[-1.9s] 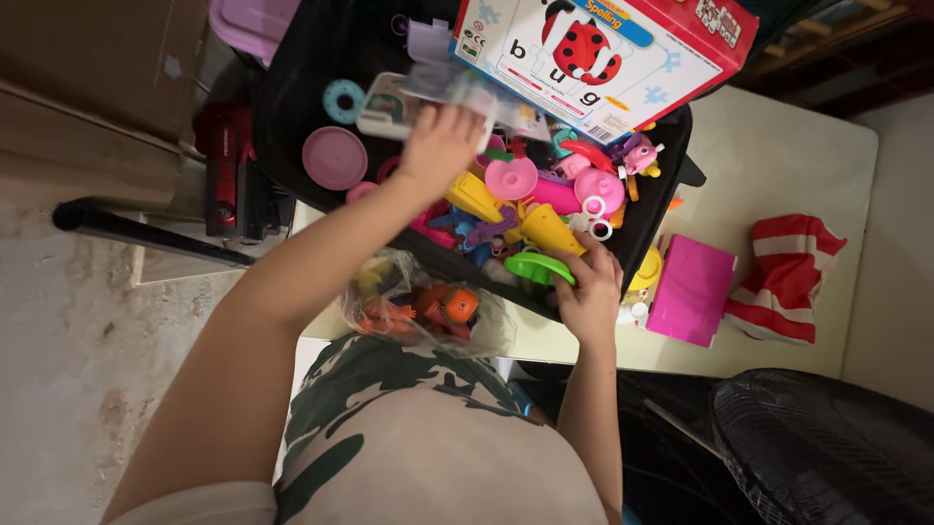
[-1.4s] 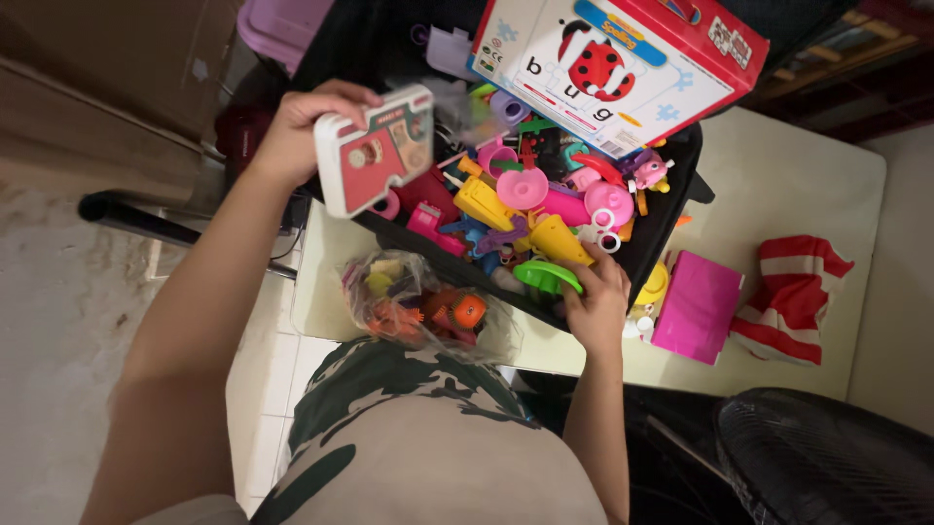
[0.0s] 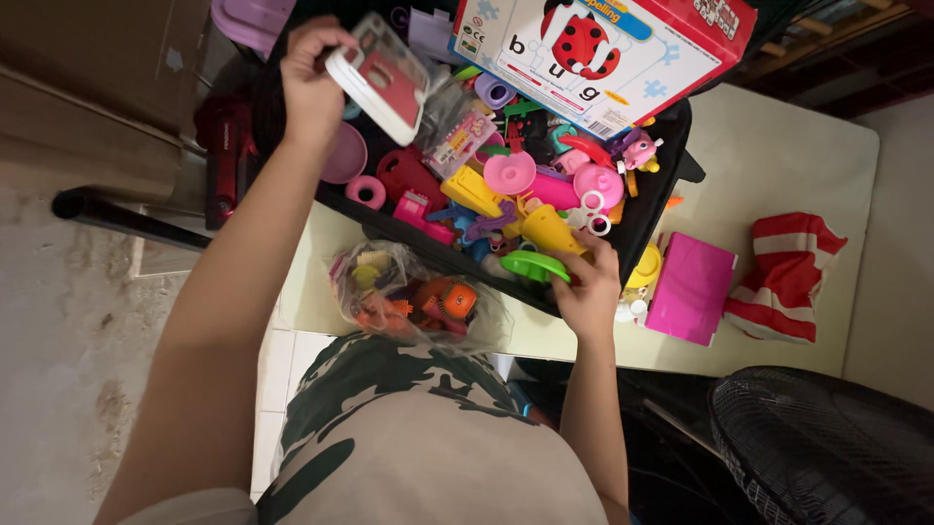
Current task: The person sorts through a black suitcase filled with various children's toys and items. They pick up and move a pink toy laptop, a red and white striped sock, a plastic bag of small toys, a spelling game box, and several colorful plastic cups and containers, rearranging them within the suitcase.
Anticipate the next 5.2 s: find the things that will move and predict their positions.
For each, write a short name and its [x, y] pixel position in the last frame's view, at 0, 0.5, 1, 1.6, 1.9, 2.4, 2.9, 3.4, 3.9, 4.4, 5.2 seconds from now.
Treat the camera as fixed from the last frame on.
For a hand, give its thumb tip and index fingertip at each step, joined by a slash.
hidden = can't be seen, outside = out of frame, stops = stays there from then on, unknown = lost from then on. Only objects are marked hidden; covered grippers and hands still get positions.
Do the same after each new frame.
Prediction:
orange and yellow toy phone: [471, 191] [471, 191] [466, 143] [418, 118] [399, 90] [388, 40] stops
green toy ladle: [534, 267] [576, 257] [581, 260] [583, 258] [582, 258] [581, 260] [581, 259] [583, 256] [579, 259] [586, 256] [568, 262]
yellow plastic cup: [549, 229] [603, 230] [606, 232] [605, 231] [604, 229] [603, 230] [602, 229] [604, 229] stops
pink toy pump tube: [553, 191] [553, 191] [553, 191] [553, 191] [553, 191] [553, 191] [553, 191] [553, 191] [525, 175] [513, 183] [488, 251]
small pink cup with handle: hidden hidden hidden [482, 145] [482, 145] [482, 145] [462, 82] stops
pink clear toy packet: [458, 134] [458, 134] [458, 134] [458, 134] [458, 134] [458, 134] [413, 74] [405, 58] stops
left hand: [355, 53]/[352, 46] [429, 155]/[430, 148] [448, 153]/[454, 135] [414, 108]/[406, 106] [392, 82]/[365, 60] [462, 220]/[485, 208] [402, 155]/[423, 129] [468, 247]/[483, 222] [445, 179]/[447, 179] [393, 139]/[401, 112] [463, 263]/[476, 227]
right hand: [556, 275]/[555, 252] [596, 263]/[602, 256] [601, 263]/[607, 260] [602, 261]/[608, 256] [602, 262]/[608, 257] [602, 263]/[608, 259] [600, 262]/[606, 256] [602, 261]/[608, 256] [598, 261]/[606, 256] [606, 262]/[614, 254] [595, 274]/[605, 255]

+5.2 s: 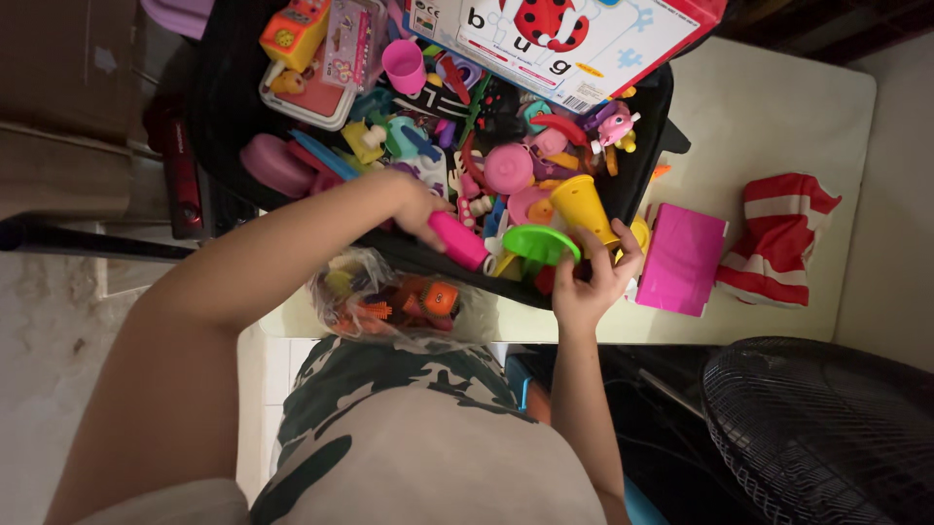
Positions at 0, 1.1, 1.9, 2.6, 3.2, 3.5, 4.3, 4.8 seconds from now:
green toy ladle: [541, 244] [542, 247] [546, 252] [547, 250] [537, 249] [537, 250] [503, 274] [488, 271]
yellow plastic cup: [582, 209] [580, 211] [594, 204] [580, 207] [569, 206] [568, 211] [505, 221] [438, 175]
pink toy pump tube: [457, 239] [443, 221] stops
small pink cup with handle: [404, 66] [340, 44] [390, 80] [390, 80] [386, 40] [387, 41] [404, 67] [404, 67]
left hand: [438, 252]/[450, 212] [392, 116]/[397, 100] [442, 141]/[458, 92] [431, 180]/[446, 165] [390, 122]/[399, 75] [384, 138]/[400, 78] [492, 203]/[525, 195] [415, 155]/[417, 134]
right hand: [571, 253]/[578, 233] [570, 254]/[577, 233] [577, 263]/[577, 234] [580, 261]/[578, 234] [567, 259]/[569, 230] [567, 260]/[569, 232] [499, 296]/[504, 243] [491, 294]/[496, 248]

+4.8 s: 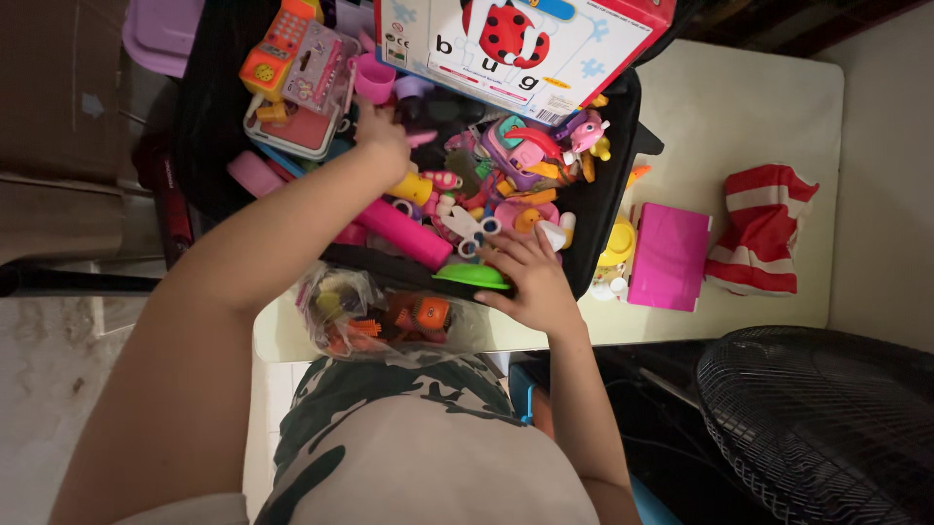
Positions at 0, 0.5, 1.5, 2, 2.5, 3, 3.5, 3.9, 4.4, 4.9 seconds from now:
red spelling game box: [521, 44] [521, 44] [521, 44] [496, 53] [445, 27] [399, 4] [395, 0] [391, 4] [387, 3] [396, 12]
small yellow notebook: hidden hidden hidden hidden hidden hidden hidden [454, 126] [405, 127] [405, 127]
red plastic scoop: hidden [510, 266] [504, 262] [502, 256] [507, 255] [491, 245] stops
purple toy car: hidden hidden [448, 205] [453, 175] [453, 175] [453, 175] [453, 175] [453, 175] [453, 175] [444, 166]
left hand: [397, 167]/[398, 146] [514, 163]/[528, 152] [446, 171]/[475, 159] [463, 62]/[472, 9] unknown
right hand: [477, 299]/[479, 253] [499, 278]/[501, 253] [507, 267]/[509, 252] [510, 260]/[511, 251] [512, 253]/[513, 244] [496, 152]/[504, 115] [476, 157]/[486, 136] [451, 189]/[450, 169] [507, 134]/[540, 97] [434, 200]/[462, 141]

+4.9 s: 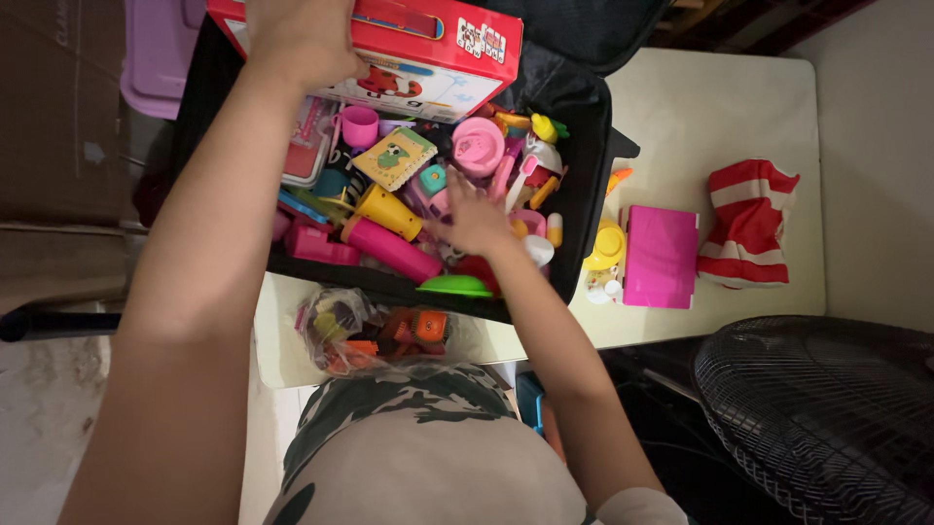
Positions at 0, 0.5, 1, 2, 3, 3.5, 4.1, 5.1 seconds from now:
red spelling game box: [380, 57] [386, 61] [382, 62] [360, 112] [379, 106] [379, 112] [357, 125] [357, 125]
green toy ladle: [455, 286] [455, 286] [455, 286] [455, 286] [455, 286] [455, 286] hidden [556, 284]
white and red sock: hidden hidden hidden hidden [641, 289] [595, 310] [616, 305] [616, 305]
red plastic scoop: [476, 271] [479, 273] [566, 132] stops
white toy baby bottle: [537, 249] [537, 249] [537, 249] [537, 249] [537, 249] [537, 249] [541, 226] [501, 93]
purple toy car: [433, 193] [448, 210] [448, 210] [448, 210] [448, 210] [448, 210] [448, 210] hidden
right hand: [427, 225]/[451, 166] [473, 286]/[471, 214] [456, 259]/[458, 211] [511, 157]/[524, 136] [655, 299]/[670, 269] [614, 282]/[646, 261] [577, 197]/[588, 163] [611, 202]/[607, 167]

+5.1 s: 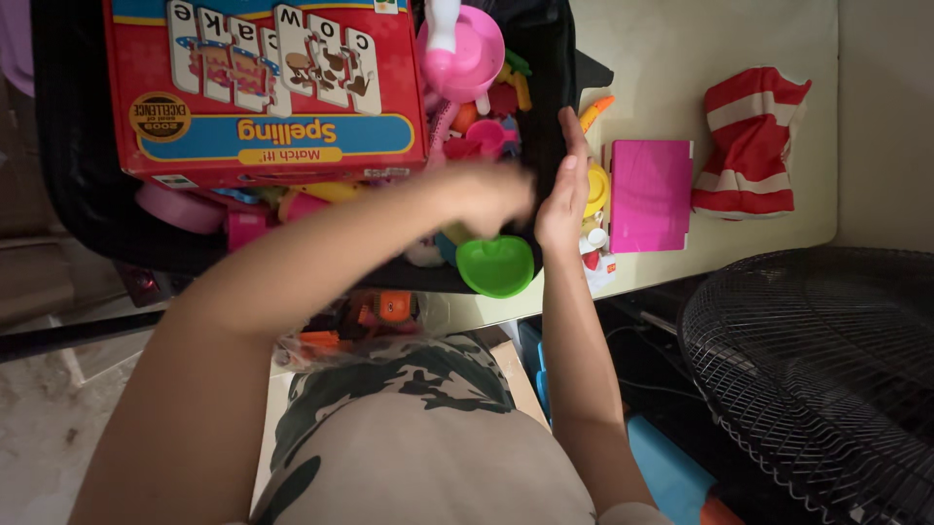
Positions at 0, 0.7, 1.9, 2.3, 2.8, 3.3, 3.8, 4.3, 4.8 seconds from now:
green toy ladle: [495, 265] [338, 227] stops
white toy scissors: hidden hidden hidden hidden [448, 242] [448, 242] [448, 242] [451, 252] [450, 215]
blue scalloped lid: hidden [453, 249] [432, 141] [441, 117] [447, 80] [435, 69] [438, 129] stops
pale yellow toy block: hidden [464, 235] [453, 125] [484, 127] stops
white and pink powder puff: [425, 252] [425, 252] [425, 252] [461, 203] [484, 139] [493, 152] stops
left hand: [473, 211]/[504, 197] [418, 232]/[425, 224] [451, 206]/[461, 197] [467, 196]/[473, 187] [472, 151]/[489, 90] [470, 147]/[492, 98] [442, 225]/[452, 199] [434, 233]/[443, 223] [471, 194]/[476, 182]
right hand: [573, 155]/[569, 112] [566, 152]/[562, 116] [553, 147]/[545, 115] [549, 145]/[541, 116] [548, 146]/[538, 117] [547, 148]/[537, 119] [544, 146]/[536, 118] stops

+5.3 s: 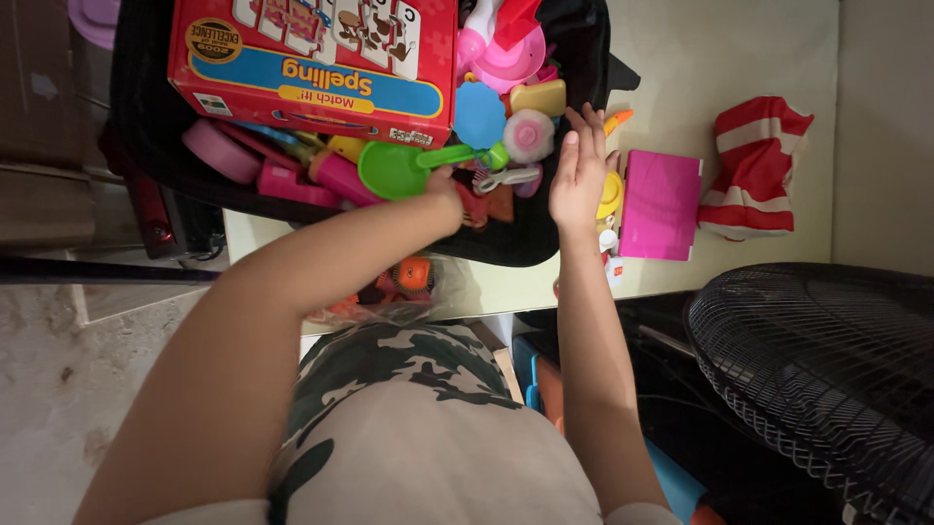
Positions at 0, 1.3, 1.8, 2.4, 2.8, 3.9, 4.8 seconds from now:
red plastic scoop: [517, 19] [517, 19] [517, 19] [536, 14] [540, 95] stops
white toy baby bottle: [477, 25] [477, 25] [477, 25] [503, 15] [488, 88] stops
purple toy bracelet strap: hidden hidden hidden hidden hidden [493, 145] [510, 157]
left hand: [427, 197]/[437, 189] [495, 178]/[492, 169] [496, 115]/[499, 115] [494, 109]/[507, 65] [479, 167]/[491, 156] [429, 148]/[443, 154] [480, 177]/[478, 171]
right hand: [574, 134]/[567, 111] [577, 128]/[571, 106] [576, 129]/[569, 108] [578, 132]/[570, 112] [578, 133]/[570, 113] [571, 139]/[546, 117] [509, 156]/[509, 113]

